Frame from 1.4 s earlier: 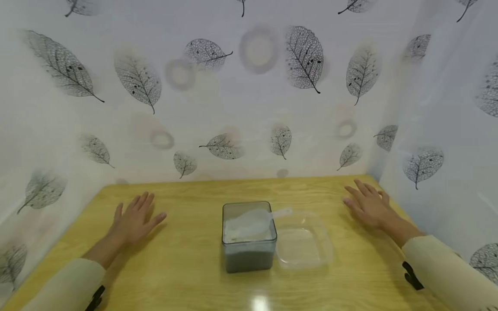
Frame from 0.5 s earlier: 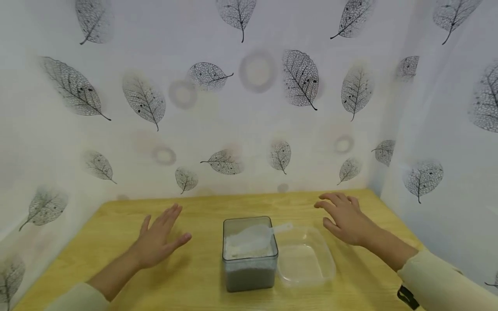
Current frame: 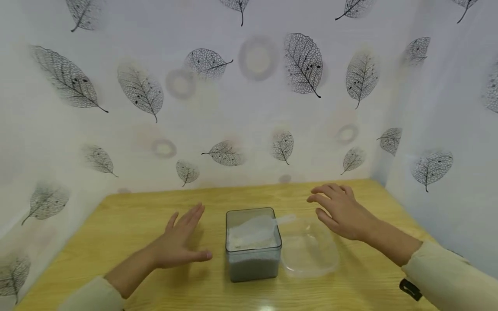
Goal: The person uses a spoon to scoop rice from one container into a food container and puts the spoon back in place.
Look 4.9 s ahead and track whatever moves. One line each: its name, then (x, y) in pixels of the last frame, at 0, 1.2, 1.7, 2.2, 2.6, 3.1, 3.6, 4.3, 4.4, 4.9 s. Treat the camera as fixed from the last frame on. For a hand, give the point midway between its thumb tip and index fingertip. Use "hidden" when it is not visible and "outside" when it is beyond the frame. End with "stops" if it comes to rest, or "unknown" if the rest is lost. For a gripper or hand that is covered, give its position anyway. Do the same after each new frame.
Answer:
translucent plastic scoop spoon: (259, 230) (259, 230) (258, 230) (258, 229) (258, 228) (259, 224) (264, 221) (263, 228) (264, 229) (263, 235)
left hand: (207, 229) (237, 243) (238, 247) (241, 248) stops
right hand: (311, 207) (284, 219) (278, 226) (276, 228) (278, 225) (281, 216) (281, 209) (276, 215) (275, 217) (276, 232)

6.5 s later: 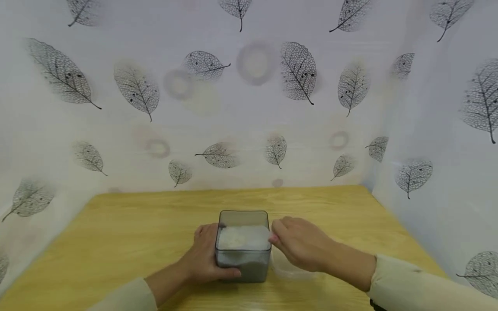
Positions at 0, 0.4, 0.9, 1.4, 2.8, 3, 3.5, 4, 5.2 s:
translucent plastic scoop spoon: (253, 237) (253, 234) (255, 229) (261, 218) (304, 228) (302, 229) (306, 228) (301, 200) (249, 229)
right hand: (274, 240) (274, 237) (278, 232) (285, 221) (325, 231) (323, 231) (321, 229) (322, 205) (265, 223)

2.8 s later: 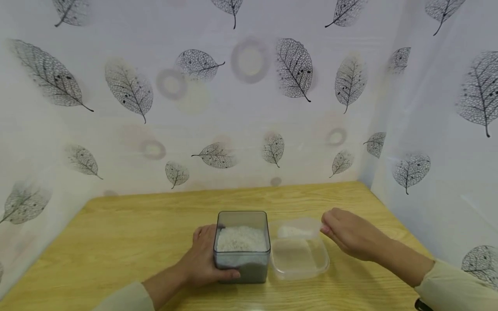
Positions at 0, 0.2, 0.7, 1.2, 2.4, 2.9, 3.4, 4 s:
translucent plastic scoop spoon: (303, 228) (302, 229) (305, 228) (300, 200) (247, 230) (247, 234) stops
right hand: (325, 230) (322, 230) (321, 228) (321, 204) (264, 225) (267, 237) (264, 241) (263, 235)

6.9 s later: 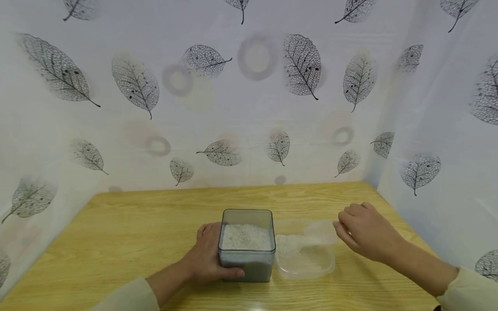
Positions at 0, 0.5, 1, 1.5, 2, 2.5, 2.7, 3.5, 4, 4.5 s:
translucent plastic scoop spoon: (321, 232) (318, 233) (316, 226) (297, 212) (268, 222) (264, 222) (265, 227) (265, 230) (260, 234) (257, 236)
right hand: (342, 228) (341, 240) (344, 229) (318, 213) (295, 223) (275, 213) (270, 214) (276, 229) (273, 238) (275, 240)

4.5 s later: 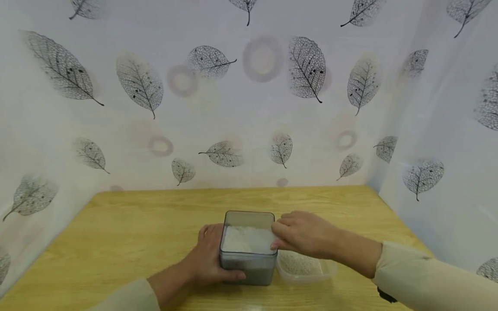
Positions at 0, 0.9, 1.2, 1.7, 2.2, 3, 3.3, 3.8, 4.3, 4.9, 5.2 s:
translucent plastic scoop spoon: (260, 238) (256, 238) (257, 238) (257, 238) (258, 236) (276, 219) (294, 215) (320, 234) (318, 253) (317, 212) (294, 210)
right hand: (278, 243) (287, 241) (285, 240) (284, 239) (286, 235) (307, 220) (325, 218) (348, 235) (341, 243) (347, 204) (323, 195)

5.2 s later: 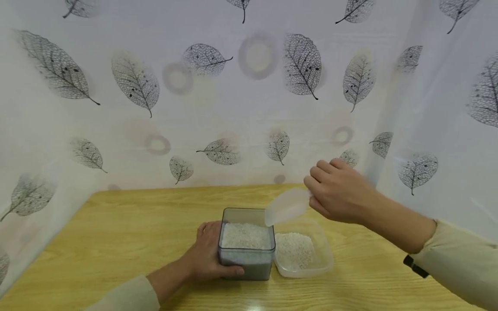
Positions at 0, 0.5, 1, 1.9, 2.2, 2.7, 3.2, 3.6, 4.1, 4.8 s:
translucent plastic scoop spoon: (290, 206) (268, 217) (262, 229) (259, 235) (257, 235) (256, 234) (255, 233) (255, 228) (263, 220) (312, 212)
right hand: (319, 191) (279, 201) (276, 215) (281, 231) (282, 233) (280, 234) (279, 234) (284, 230) (293, 221) (343, 221)

